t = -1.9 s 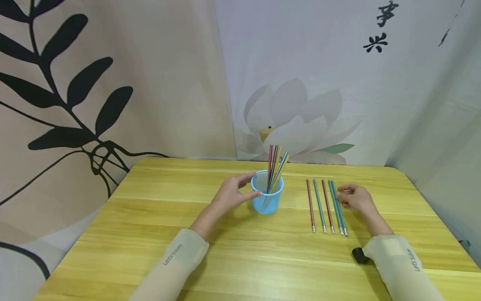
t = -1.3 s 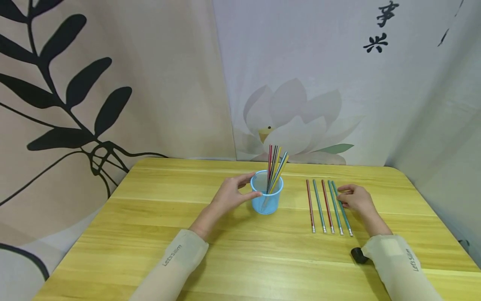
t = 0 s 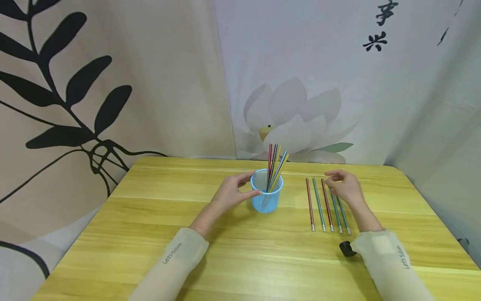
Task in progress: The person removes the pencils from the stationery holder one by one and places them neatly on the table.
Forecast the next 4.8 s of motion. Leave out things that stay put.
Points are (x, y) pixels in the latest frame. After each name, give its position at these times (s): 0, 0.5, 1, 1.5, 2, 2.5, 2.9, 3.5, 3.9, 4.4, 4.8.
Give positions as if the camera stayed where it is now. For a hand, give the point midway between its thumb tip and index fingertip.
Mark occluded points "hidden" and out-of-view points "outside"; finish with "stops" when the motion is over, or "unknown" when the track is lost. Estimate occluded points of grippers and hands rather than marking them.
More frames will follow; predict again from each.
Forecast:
yellow pencil: (277, 178) (277, 178) (277, 178) (277, 178) (277, 178) (277, 177) (281, 176) (292, 165) (301, 158) (313, 153) (323, 153)
right hand: (320, 177) (309, 172) (298, 170) (287, 169) (278, 170) (277, 169) (283, 164) (295, 155) (305, 149) (318, 143) (329, 143)

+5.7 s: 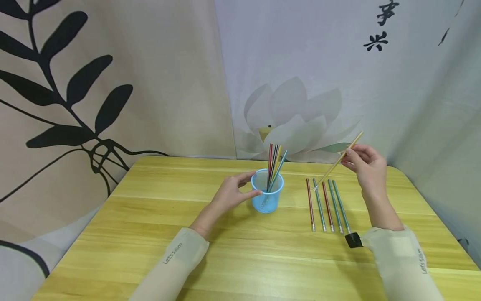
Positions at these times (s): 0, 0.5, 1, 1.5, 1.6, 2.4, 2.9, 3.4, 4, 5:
yellow pencil: (339, 161) (347, 167) (352, 177) (354, 186) (354, 188) (353, 201) (350, 205) stops
right hand: (342, 150) (348, 154) (350, 162) (348, 171) (346, 173) (345, 186) (344, 191) (342, 193) (341, 192) (321, 175)

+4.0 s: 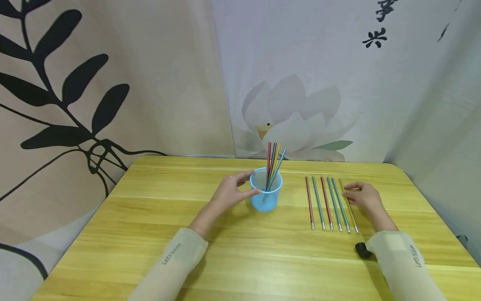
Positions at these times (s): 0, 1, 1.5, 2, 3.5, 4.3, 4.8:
teal pencil: (275, 175) (275, 175) (275, 175) (275, 175) (277, 176) (286, 166) (293, 161)
right hand: (340, 191) (320, 173) (302, 169) (289, 167) (275, 169) (287, 156) (295, 152)

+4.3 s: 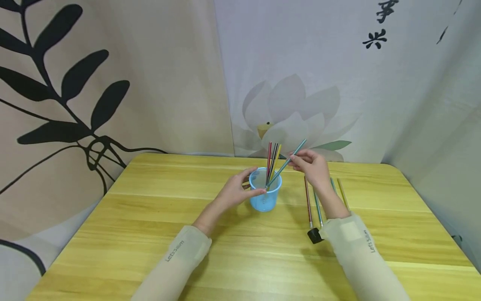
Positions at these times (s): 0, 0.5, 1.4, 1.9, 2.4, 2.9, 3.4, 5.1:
teal pencil: (286, 165) (293, 160) (313, 152) (325, 154) (336, 156) (347, 162) (355, 173) (359, 200)
right hand: (287, 156) (295, 151) (317, 143) (326, 143) (335, 145) (345, 150) (350, 159) (351, 187)

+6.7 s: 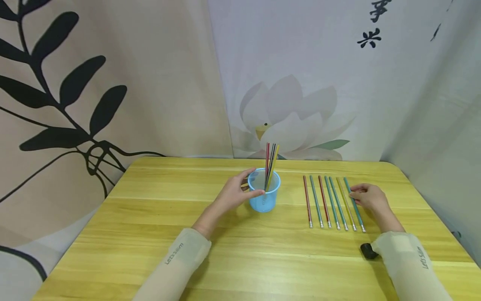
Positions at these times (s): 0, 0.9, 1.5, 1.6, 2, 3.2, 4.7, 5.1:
yellow pencil: (271, 171) (271, 171) (271, 171) (271, 171) (271, 171) (271, 172) (295, 154) (306, 149)
right hand: (346, 192) (347, 186) (323, 172) (318, 171) (298, 167) (269, 165) (294, 146) (306, 141)

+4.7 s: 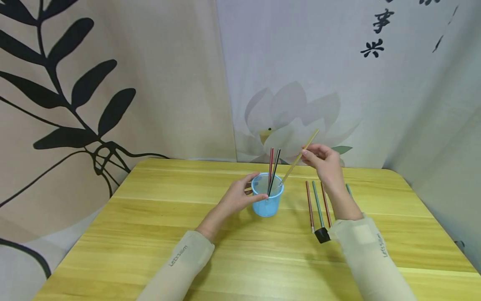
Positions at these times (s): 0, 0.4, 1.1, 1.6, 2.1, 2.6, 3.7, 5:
yellow pencil: (298, 158) (310, 153) (332, 153) (345, 157) (358, 159) (365, 167) (372, 191) hidden
right hand: (298, 151) (309, 145) (331, 146) (345, 149) (355, 152) (361, 155) (361, 176) unknown

